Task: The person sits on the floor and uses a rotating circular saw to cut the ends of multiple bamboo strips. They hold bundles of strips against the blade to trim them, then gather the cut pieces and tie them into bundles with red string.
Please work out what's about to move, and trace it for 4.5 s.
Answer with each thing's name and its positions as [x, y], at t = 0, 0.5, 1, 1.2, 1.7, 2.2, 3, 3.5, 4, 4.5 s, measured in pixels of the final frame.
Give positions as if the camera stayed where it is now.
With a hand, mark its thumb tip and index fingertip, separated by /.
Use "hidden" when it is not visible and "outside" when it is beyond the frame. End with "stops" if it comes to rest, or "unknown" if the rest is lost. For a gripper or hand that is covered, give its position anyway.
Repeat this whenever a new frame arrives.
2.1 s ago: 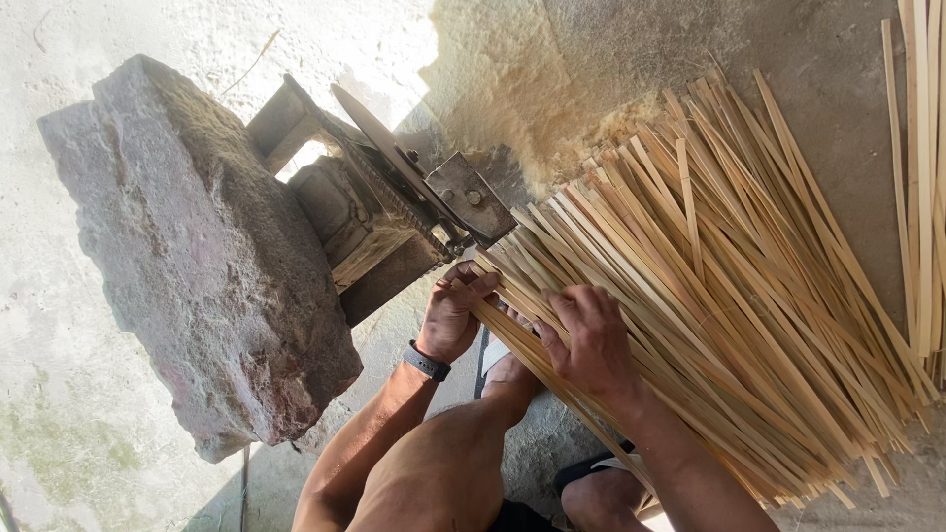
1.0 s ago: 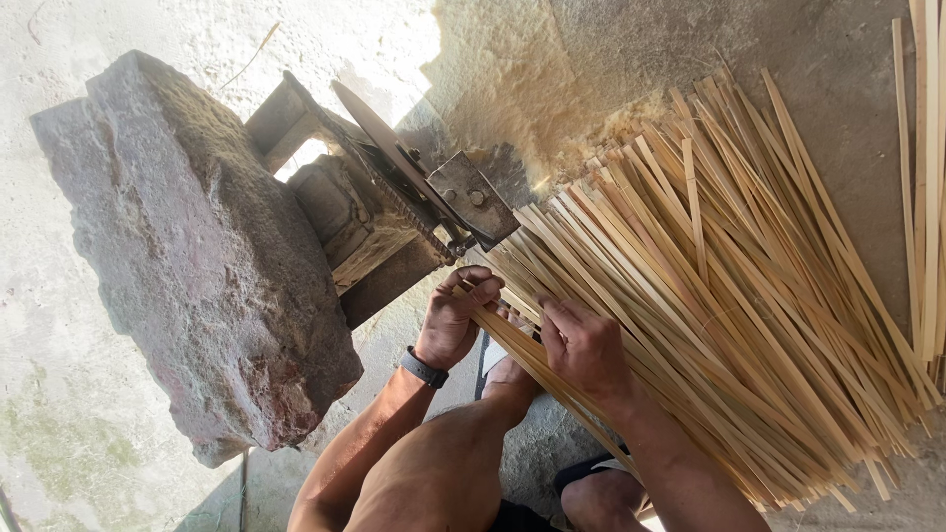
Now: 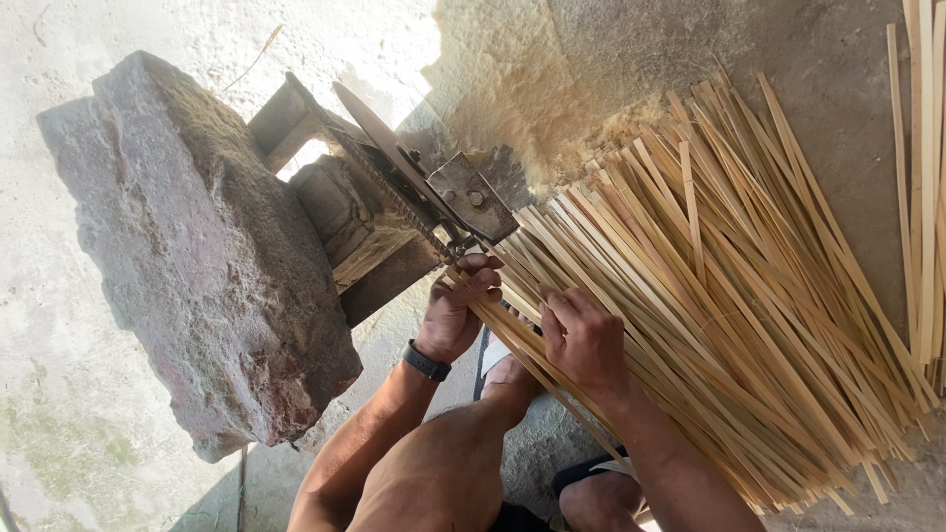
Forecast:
single bamboo strip: [599, 369] [553, 322] hidden hidden hidden hidden hidden hidden hidden hidden
left hand: [482, 276]/[486, 264] [489, 296]/[494, 284] [500, 289]/[503, 282] [494, 289]/[498, 268] [488, 289]/[495, 282] [492, 293]/[495, 265] [490, 292]/[500, 270] [500, 291]/[505, 283] [493, 286]/[500, 275] [489, 280]/[495, 271]
right hand: [547, 310]/[546, 289] [507, 272]/[510, 274] [546, 320]/[547, 299] [542, 297]/[548, 282] [520, 282]/[524, 268] [527, 295]/[529, 274] [520, 287]/[523, 270] [547, 327]/[558, 297] [501, 279]/[504, 261] [535, 300]/[536, 285]

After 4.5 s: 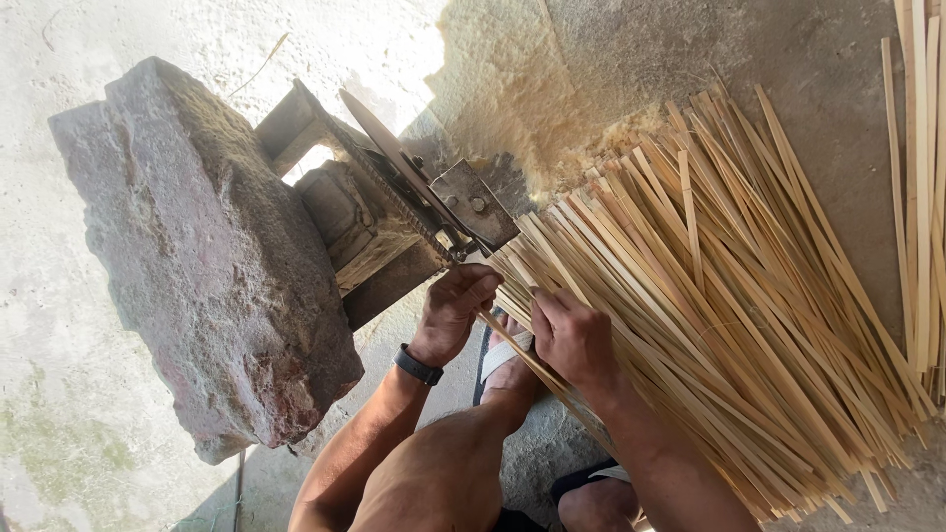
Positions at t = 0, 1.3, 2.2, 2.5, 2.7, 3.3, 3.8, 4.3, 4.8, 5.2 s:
thick bundle of bamboo strips: [921, 192] [921, 192] [921, 192] [921, 192] [921, 192] [921, 192] [938, 148] outside outside outside
left hand: [488, 283]/[494, 274] [504, 326]/[513, 321] [493, 296]/[502, 288] [508, 310]/[515, 299] [516, 317]/[522, 308] [585, 348]/[584, 326] [821, 246]/[815, 242] outside/[880, 166] outside outside
right hand: [534, 304]/[535, 289] [542, 306]/[551, 285] [568, 387]/[607, 304] [644, 376]/[677, 315] [638, 372]/[698, 325] [896, 250]/outside [902, 265]/outside outside [942, 298]/outside outside

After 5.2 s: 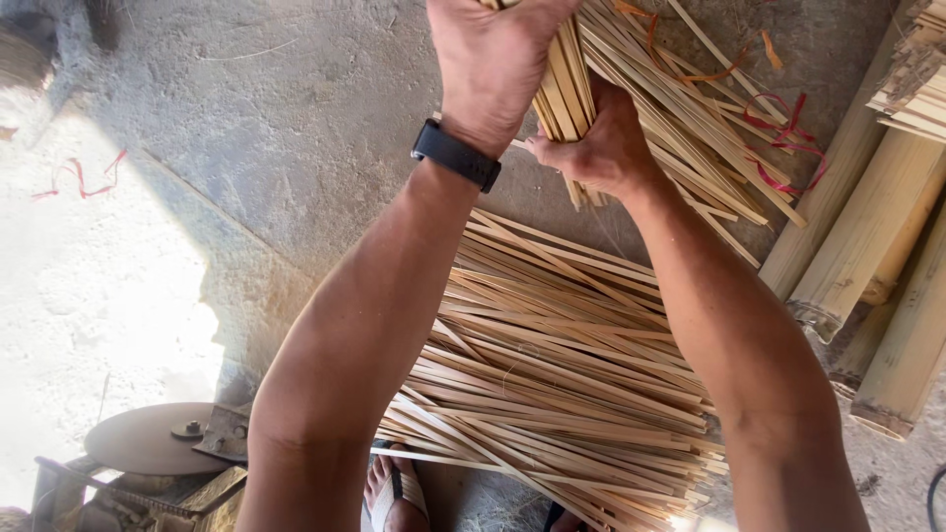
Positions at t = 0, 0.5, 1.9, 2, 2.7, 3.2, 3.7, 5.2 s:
thick bundle of bamboo strips: [559, 66] [586, 47] outside outside outside outside outside outside
left hand: outside [676, 13]/outside [287, 496]/[298, 481] [285, 494]/[297, 484] [297, 491]/[299, 480] [293, 496]/[293, 482] [287, 491]/[290, 482] [326, 484]/[327, 462]
right hand: [539, 143]/[550, 117] [536, 123]/[553, 115] [319, 495]/[314, 485] [313, 492]/[304, 484] [302, 486]/[302, 475] [304, 476]/[302, 466] [315, 507]/[311, 486] [298, 469]/[311, 464]

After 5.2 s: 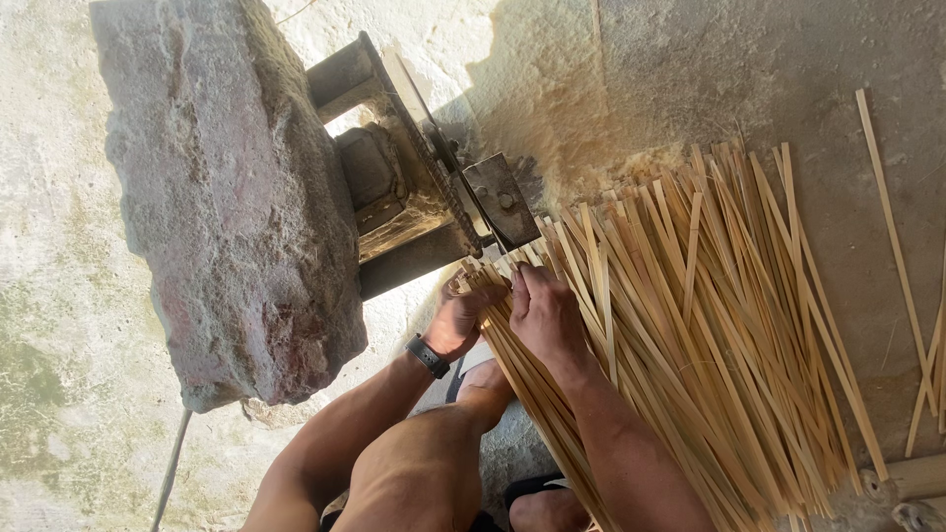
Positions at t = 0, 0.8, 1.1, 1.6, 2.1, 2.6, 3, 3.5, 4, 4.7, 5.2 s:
single bamboo strip: hidden hidden hidden hidden hidden hidden hidden hidden hidden [591, 400] [558, 354]
right hand: [517, 278]/[518, 280] [547, 335]/[543, 328] [544, 339]/[538, 330] [557, 319]/[552, 311] [516, 281]/[520, 268] [551, 331]/[549, 319] [523, 286]/[525, 279] [550, 323]/[551, 311] [534, 298]/[534, 294] [546, 327]/[546, 319] [523, 279]/[528, 287]

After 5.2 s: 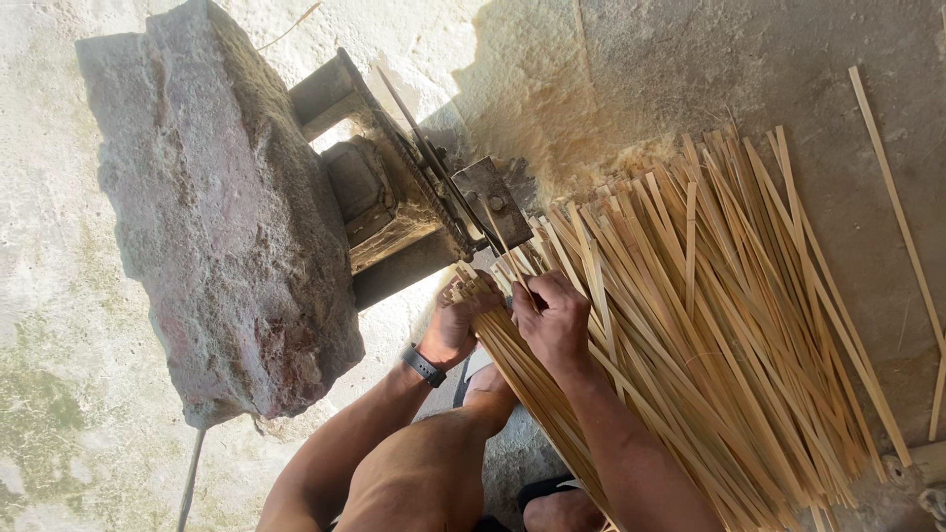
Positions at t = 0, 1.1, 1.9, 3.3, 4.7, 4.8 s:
right hand: [516, 281]/[521, 290] [523, 287]/[523, 284] [527, 302]/[532, 285] [547, 335]/[557, 306] [554, 349]/[559, 325] [540, 334]/[540, 321]

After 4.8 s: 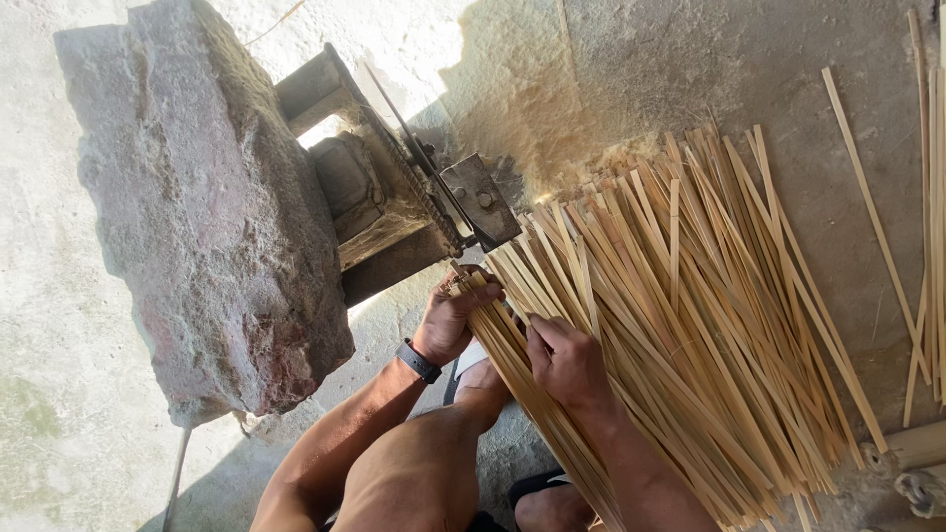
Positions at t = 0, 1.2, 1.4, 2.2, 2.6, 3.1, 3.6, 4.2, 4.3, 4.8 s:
right hand: [530, 329]/[530, 316] [500, 274]/[503, 267] [529, 299]/[534, 284] [498, 275]/[501, 277] [539, 340]/[547, 310] [537, 318]/[535, 289] [495, 279]/[503, 272] [528, 335]/[526, 326] [541, 329]/[538, 314] [502, 283]/[507, 264]

